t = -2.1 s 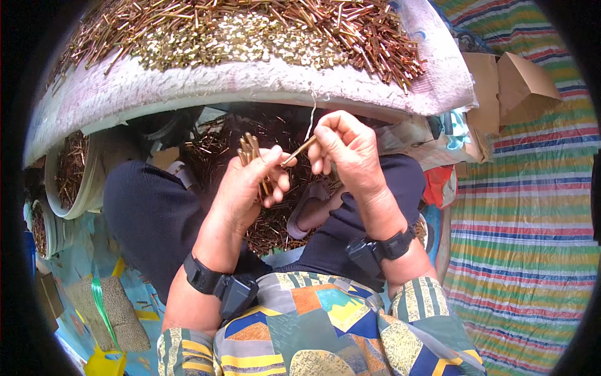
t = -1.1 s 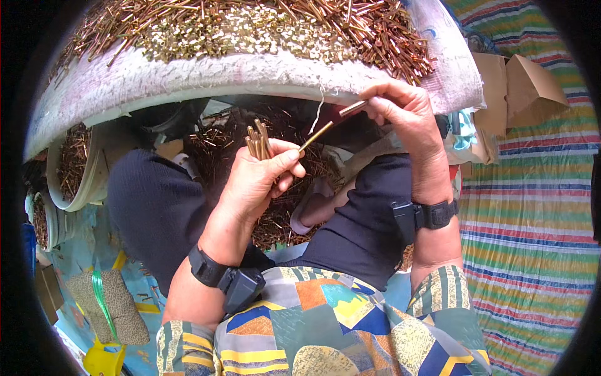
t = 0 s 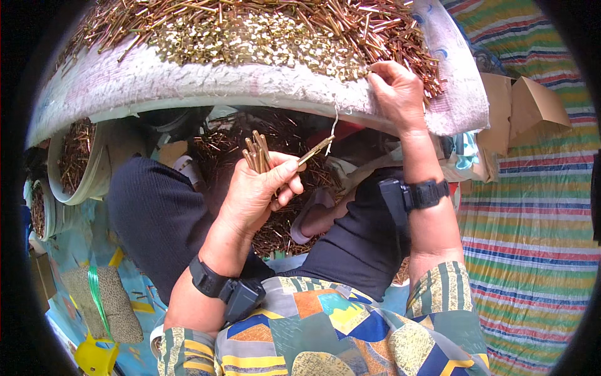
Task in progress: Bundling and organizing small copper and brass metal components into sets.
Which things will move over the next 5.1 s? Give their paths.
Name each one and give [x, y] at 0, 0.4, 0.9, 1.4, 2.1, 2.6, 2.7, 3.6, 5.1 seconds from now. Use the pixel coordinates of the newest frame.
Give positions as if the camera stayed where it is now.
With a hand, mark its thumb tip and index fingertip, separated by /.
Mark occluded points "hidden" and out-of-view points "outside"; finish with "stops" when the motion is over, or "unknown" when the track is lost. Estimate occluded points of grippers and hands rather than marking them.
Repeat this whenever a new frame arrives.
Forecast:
bundle of brass strips: [258, 153] [258, 153] [267, 155] [269, 157] [271, 159] [270, 157] [269, 160] [276, 164] [281, 169]
brass strip: [314, 152] [314, 153] [323, 161] [323, 169] [323, 173] [323, 171] [321, 174] hidden hidden
copper strip: [318, 147] [320, 147] [329, 156] [328, 165] [329, 170] [329, 168] [326, 171] hidden hidden
left hand: [295, 163]/[298, 166] [295, 162]/[299, 167] [304, 167]/[306, 173] [304, 174]/[306, 179] [305, 176]/[304, 183] [304, 175]/[303, 183] [303, 176]/[302, 183] [311, 174]/[314, 180] [313, 179]/[319, 178]
right hand: [371, 74]/[371, 71] [371, 96]/[367, 93] [349, 151]/[342, 128] [348, 155]/[344, 140] [346, 159]/[353, 170] [347, 152]/[348, 156] [341, 166]/[343, 170] [335, 150]/[331, 146] [387, 153]/[387, 147]

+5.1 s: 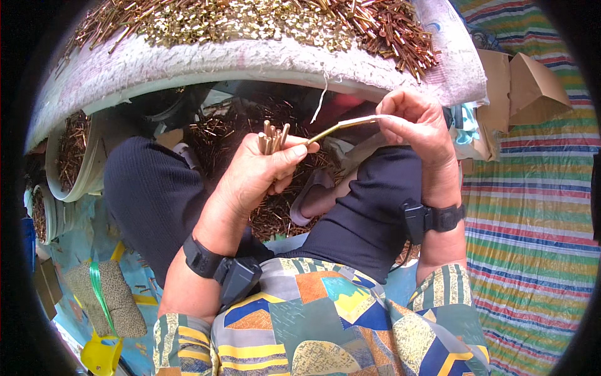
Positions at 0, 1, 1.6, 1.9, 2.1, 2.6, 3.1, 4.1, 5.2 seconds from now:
bundle of brass strips: [272, 140] [258, 133] [260, 128] [262, 128] [259, 129] [263, 131] [270, 134] [268, 135] [278, 141]
brass strip: [323, 134] [305, 129] [307, 127] [311, 128] [308, 129] [311, 136] [312, 142] [313, 143] hidden
copper strip: [358, 121] [310, 126] [312, 124] [315, 125] [313, 126] [315, 132] [316, 139] [317, 141] hidden
left hand: [306, 148]/[313, 149] [291, 134]/[296, 146] [292, 131]/[297, 143] [293, 132]/[298, 145] [292, 132]/[295, 145] [295, 136]/[296, 149] [299, 142]/[299, 155] [297, 142]/[297, 154] [311, 161]/[311, 163]
right hand: [383, 120]/[382, 114] [361, 47]/[363, 45] [332, 113]/[325, 108] [334, 121]/[328, 113] [333, 125]/[329, 119] [330, 128]/[333, 134] [331, 126]/[338, 146] [329, 135]/[334, 148] [311, 140]/[310, 141]

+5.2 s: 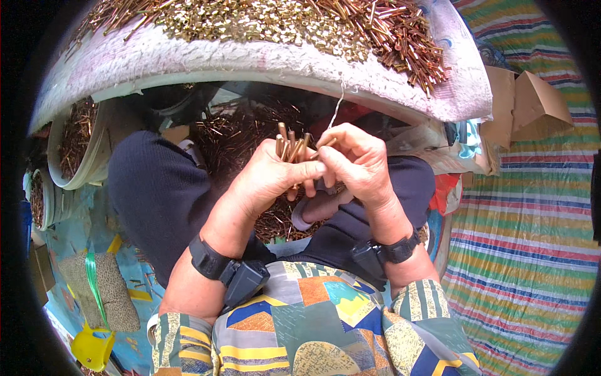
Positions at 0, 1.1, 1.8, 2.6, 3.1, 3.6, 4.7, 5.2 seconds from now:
bundle of brass strips: [291, 146] [280, 138] [271, 131] [261, 129] [262, 128] [269, 135] [262, 130] [270, 131]
brass strip: [324, 148] [327, 137] [323, 125] [316, 114] [316, 114] [313, 137] [317, 124] [323, 131]
copper strip: hidden hidden [375, 108] [377, 84] [354, 91] [318, 132] [322, 120] [328, 127]
left hand: [323, 168]/[322, 169] [308, 141]/[309, 156] [301, 133]/[304, 145] [294, 126]/[302, 138] [296, 125]/[302, 138] [300, 134]/[307, 136] [296, 127]/[301, 136] [302, 131]/[305, 138]
right hand: [324, 147]/[323, 148] [421, 82]/[424, 82] [394, 112]/[390, 105] [373, 87]/[386, 66] [358, 84]/[370, 71] [333, 118]/[333, 124] [357, 94]/[354, 90] [351, 124]/[347, 113]

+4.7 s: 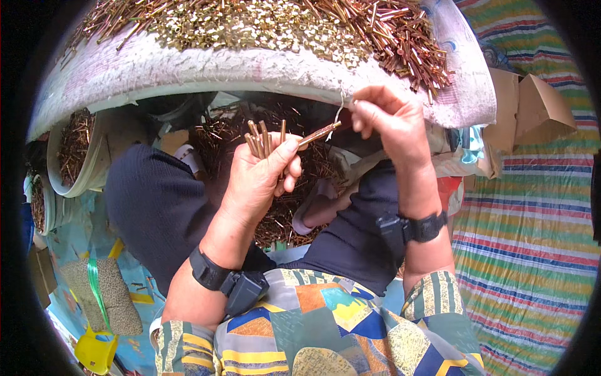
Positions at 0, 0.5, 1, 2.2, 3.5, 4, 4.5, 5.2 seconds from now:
bundle of brass strips: [261, 141] [269, 142] [272, 143] [275, 148] [291, 150] [281, 145] [269, 141] [248, 132]
brass strip: [317, 135] [323, 143] [323, 148] [321, 158] hidden hidden hidden hidden
copper strip: [323, 131] [329, 139] [330, 144] [326, 155] hidden hidden hidden hidden
brass strip: hidden hidden hidden hidden [322, 146] [317, 146] [312, 146] [306, 125]
copper strip: hidden hidden hidden hidden [386, 118] [356, 128] [317, 142] [312, 120]
left hand: [296, 139]/[301, 147] [302, 143]/[306, 149] [302, 146]/[305, 153] [303, 152]/[306, 159] [320, 161]/[321, 165] [310, 150]/[307, 172] [295, 140]/[304, 148] [283, 134]/[292, 142]
right hand: [359, 103]/[356, 98] [353, 136]/[349, 124] [351, 136]/[349, 138] [346, 141]/[350, 167] [411, 114]/[404, 108] [331, 152]/[325, 156] [333, 134]/[327, 138] [351, 61]/[357, 60]

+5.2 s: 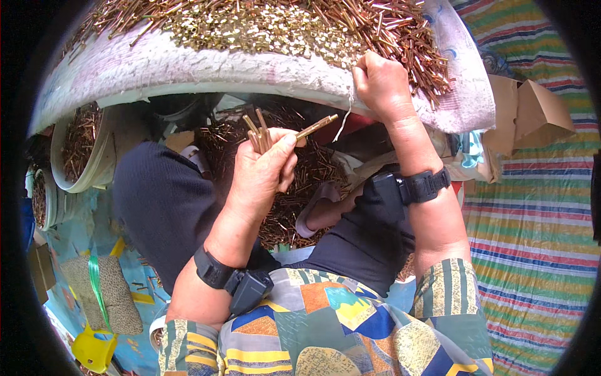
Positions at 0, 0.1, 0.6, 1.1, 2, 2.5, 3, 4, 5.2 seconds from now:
bundle of brass strips: [259, 133] [258, 134] [268, 134] [272, 136] [275, 138] [277, 142] [278, 142] [281, 144] [285, 150]
brass strip: [315, 128] [314, 128] [323, 133] [327, 138] [330, 143] [330, 152] [331, 151] [318, 187] hidden
copper strip: [320, 123] [320, 124] [329, 129] [333, 134] [337, 139] [335, 149] [336, 148] [321, 191] hidden
small brass clip: hidden hidden [346, 122] [349, 129] [350, 135] hidden hidden hidden hidden
left hand: [293, 136]/[301, 144] [294, 136]/[301, 144] [302, 138]/[308, 149] [305, 142]/[310, 149] [310, 146]/[313, 152] [310, 152]/[313, 157] unknown
right hand: [356, 68]/[361, 67] [360, 67]/[365, 66] [353, 125]/[347, 114] [354, 132]/[350, 130] [356, 134]/[345, 124] [354, 147]/[357, 154] [359, 136]/[356, 150] [337, 151]/[352, 169] [432, 106]/[433, 109]

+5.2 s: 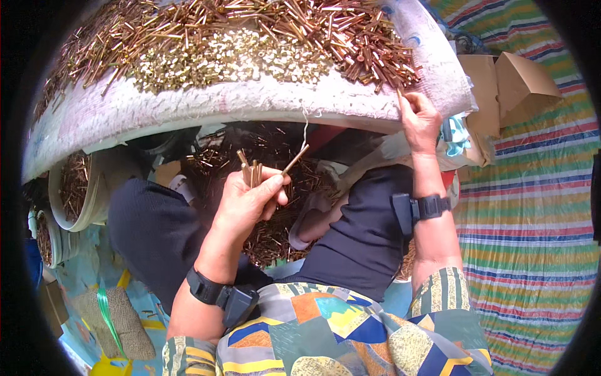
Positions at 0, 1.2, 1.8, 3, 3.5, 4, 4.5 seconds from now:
bundle of brass strips: [252, 172] [248, 172] [236, 170] [253, 169] [266, 176] [273, 176] [269, 179]
brass strip: [296, 159] [285, 171] [278, 158] [299, 167] [305, 180] [309, 182] [306, 188]
copper strip: [400, 95] [289, 168] [282, 153] [304, 162] [310, 177] [314, 179] [311, 186]
left hand: [282, 176]/[287, 181] [278, 174]/[286, 176] [266, 170]/[273, 178] [284, 178]/[288, 186] [292, 186]/[294, 194] [296, 187]/[296, 194] [292, 193]/[292, 201]
right hand: [402, 100]/[404, 102] [298, 157]/[301, 159] [317, 79]/[326, 79] [321, 154]/[318, 150] [327, 164]/[336, 176] [326, 162]/[336, 180] [322, 166]/[329, 186]

